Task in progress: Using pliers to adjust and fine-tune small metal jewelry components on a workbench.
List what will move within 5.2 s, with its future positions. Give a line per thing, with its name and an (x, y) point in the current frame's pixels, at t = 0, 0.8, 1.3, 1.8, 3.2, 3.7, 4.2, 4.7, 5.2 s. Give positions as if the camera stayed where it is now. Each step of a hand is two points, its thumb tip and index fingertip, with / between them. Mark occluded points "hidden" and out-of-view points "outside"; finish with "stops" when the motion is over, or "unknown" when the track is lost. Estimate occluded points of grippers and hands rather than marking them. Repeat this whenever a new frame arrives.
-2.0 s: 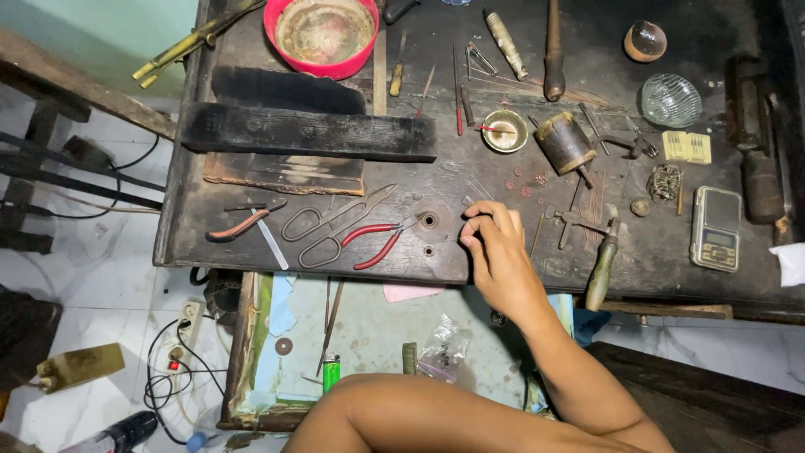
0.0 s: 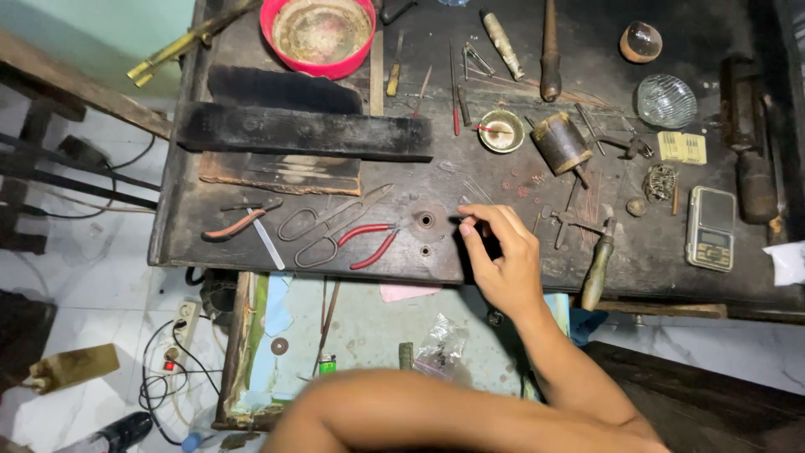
red-handled pliers: (380, 237) (385, 229) (389, 231) (384, 241) (415, 251) (420, 263) (420, 266) (417, 279) (418, 274)
ornate silver ring: (494, 320) (494, 320) (494, 320) (494, 320) (484, 246) (475, 262) stops
right hand: (466, 226)/(460, 213) (508, 207)/(498, 192) (517, 201)/(505, 197) (478, 277)/(476, 276) (480, 261)/(475, 227) (465, 282)/(473, 243) (457, 277)/(473, 246) stops

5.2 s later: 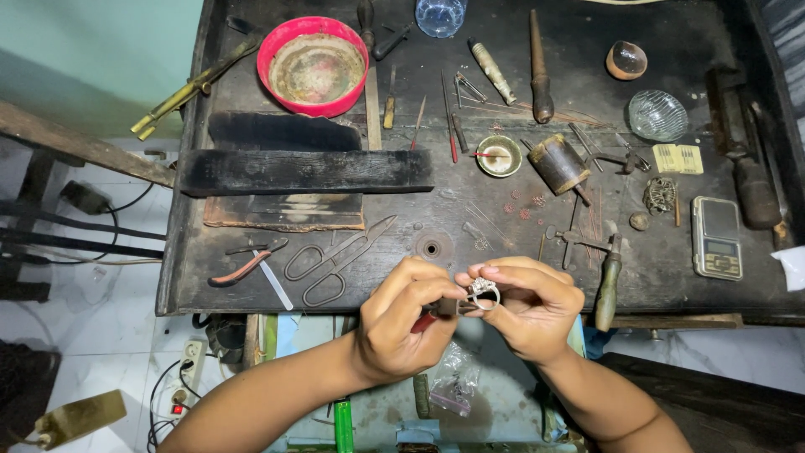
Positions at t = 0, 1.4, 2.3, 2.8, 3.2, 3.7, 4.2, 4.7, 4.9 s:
red-handled pliers: (435, 313) (424, 275) (423, 262) (424, 256) (426, 254) (389, 257) (394, 263) stops
ornate silver ring: (484, 293) (482, 280) (479, 271) (477, 271) (476, 270) (482, 342) (494, 342) stops
left hand: (457, 302)/(458, 289) (465, 278)/(453, 273) (453, 272)/(455, 262) (456, 269)/(460, 259) (458, 274)/(456, 257) (425, 271)/(418, 266) (419, 272)/(415, 273) (394, 271)/(395, 266) (409, 264)/(413, 250)
right hand: (471, 303)/(485, 275) (469, 290)/(488, 270) (465, 284)/(486, 263) (464, 282)/(487, 263) (463, 279)/(484, 262) (477, 354)/(476, 335) (499, 357)/(493, 333) (464, 240)/(473, 211) (470, 245)/(468, 229)

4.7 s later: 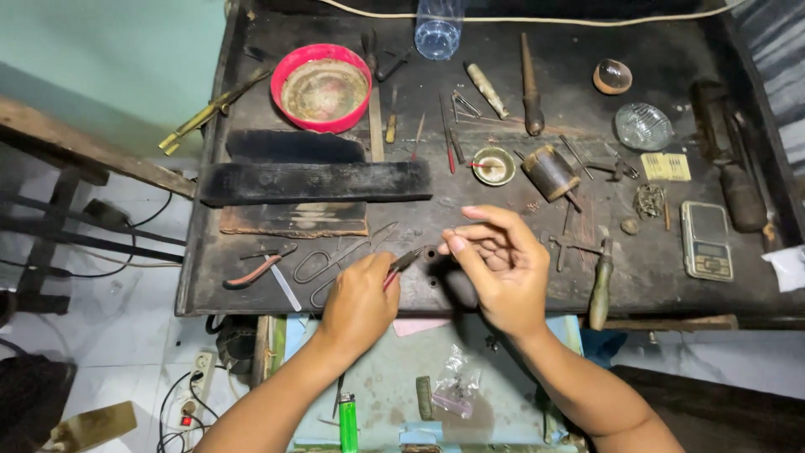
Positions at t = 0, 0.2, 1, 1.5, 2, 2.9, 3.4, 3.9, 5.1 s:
red-handled pliers: (396, 268) (395, 268) (432, 292) hidden hidden hidden (415, 292) (436, 288) (438, 299)
left hand: (393, 276)/(395, 272) (407, 268)/(410, 255) (418, 291)/(437, 274) (425, 281)/(452, 270) (418, 287)/(449, 272) (419, 287)/(447, 276) (421, 289)/(444, 278) (429, 286)/(440, 280) (433, 303)/(427, 305)
right hand: (456, 244)/(463, 217) (463, 249)/(460, 234) (462, 288)/(452, 275) (478, 287)/(471, 270) (474, 292)/(468, 276) (474, 297)/(470, 279) (473, 303)/(469, 275) (459, 298)/(460, 262) (465, 299)/(468, 294)

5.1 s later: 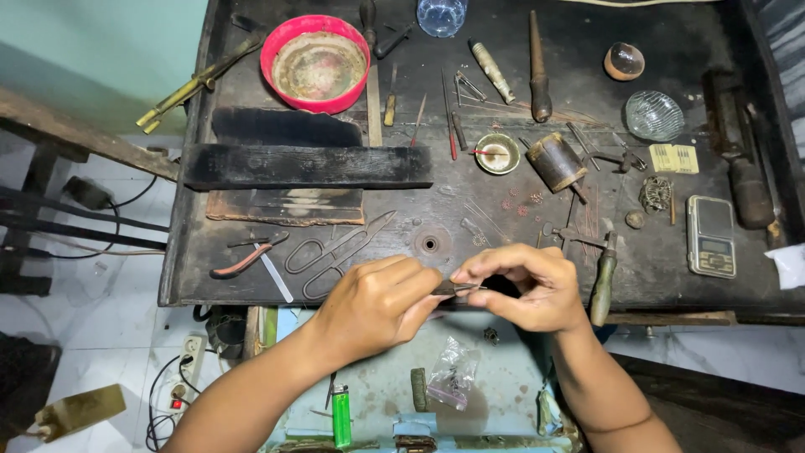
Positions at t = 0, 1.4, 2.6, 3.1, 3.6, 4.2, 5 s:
red-handled pliers: (444, 288) (452, 303) stops
small coiled wire piece: (467, 289) (470, 307) stops
left hand: (439, 292)/(431, 294) (449, 301)/(460, 294) (445, 294)/(456, 294) (449, 299)/(459, 299) (446, 296)/(453, 297) stops
right hand: (473, 290)/(477, 285) (483, 304)/(489, 301) (481, 310)/(482, 304) (484, 310)/(485, 308) (487, 306)/(486, 297) (486, 305)/(487, 304) (488, 305)/(489, 292)

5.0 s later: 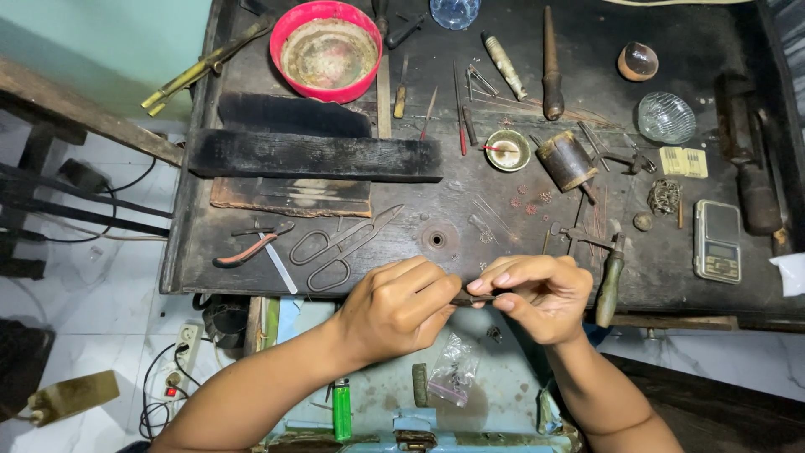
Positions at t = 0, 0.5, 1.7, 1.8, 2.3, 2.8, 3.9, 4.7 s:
red-handled pliers: (459, 298) (461, 301) (443, 306) (445, 302) (434, 273) (432, 279) (449, 297) (450, 293)
small coiled wire piece: (479, 303) (481, 306) (484, 297) hidden hidden hidden (490, 258) (491, 253)
left hand: (451, 286)/(461, 292) (452, 289)/(465, 291) (464, 305)/(457, 332) (459, 294)/(465, 316) (432, 258)/(459, 238) (431, 262)/(459, 246) (453, 285)/(483, 282) (454, 285)/(476, 270)
right hand: (499, 302)/(499, 289) (498, 302)/(498, 300) (501, 289)/(493, 283) (505, 282)/(496, 270) (465, 260)/(460, 237) (465, 248)/(458, 240) (500, 262)/(503, 261) (500, 255)/(502, 244)

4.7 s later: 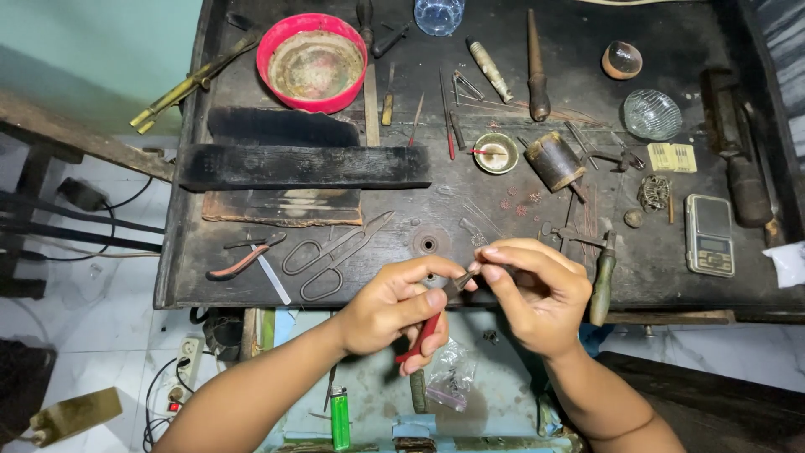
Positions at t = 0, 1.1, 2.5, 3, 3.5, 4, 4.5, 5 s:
red-handled pliers: (438, 306) (437, 297) (437, 295) (438, 294) (439, 292) (427, 285) (418, 289) (360, 238)
left hand: (440, 298)/(463, 281) (443, 296)/(467, 283) (446, 292)/(469, 283) (448, 290)/(470, 278) (448, 289)/(471, 275) (446, 292)/(461, 280) (451, 285)/(457, 268) (387, 229)/(391, 226)
right hand: (485, 265)/(487, 255) (481, 275)/(493, 268) (477, 270)/(494, 261) (477, 265)/(491, 260) (478, 262)/(492, 256) (479, 266)/(488, 258) (468, 274)/(473, 267) (450, 238)/(446, 234)

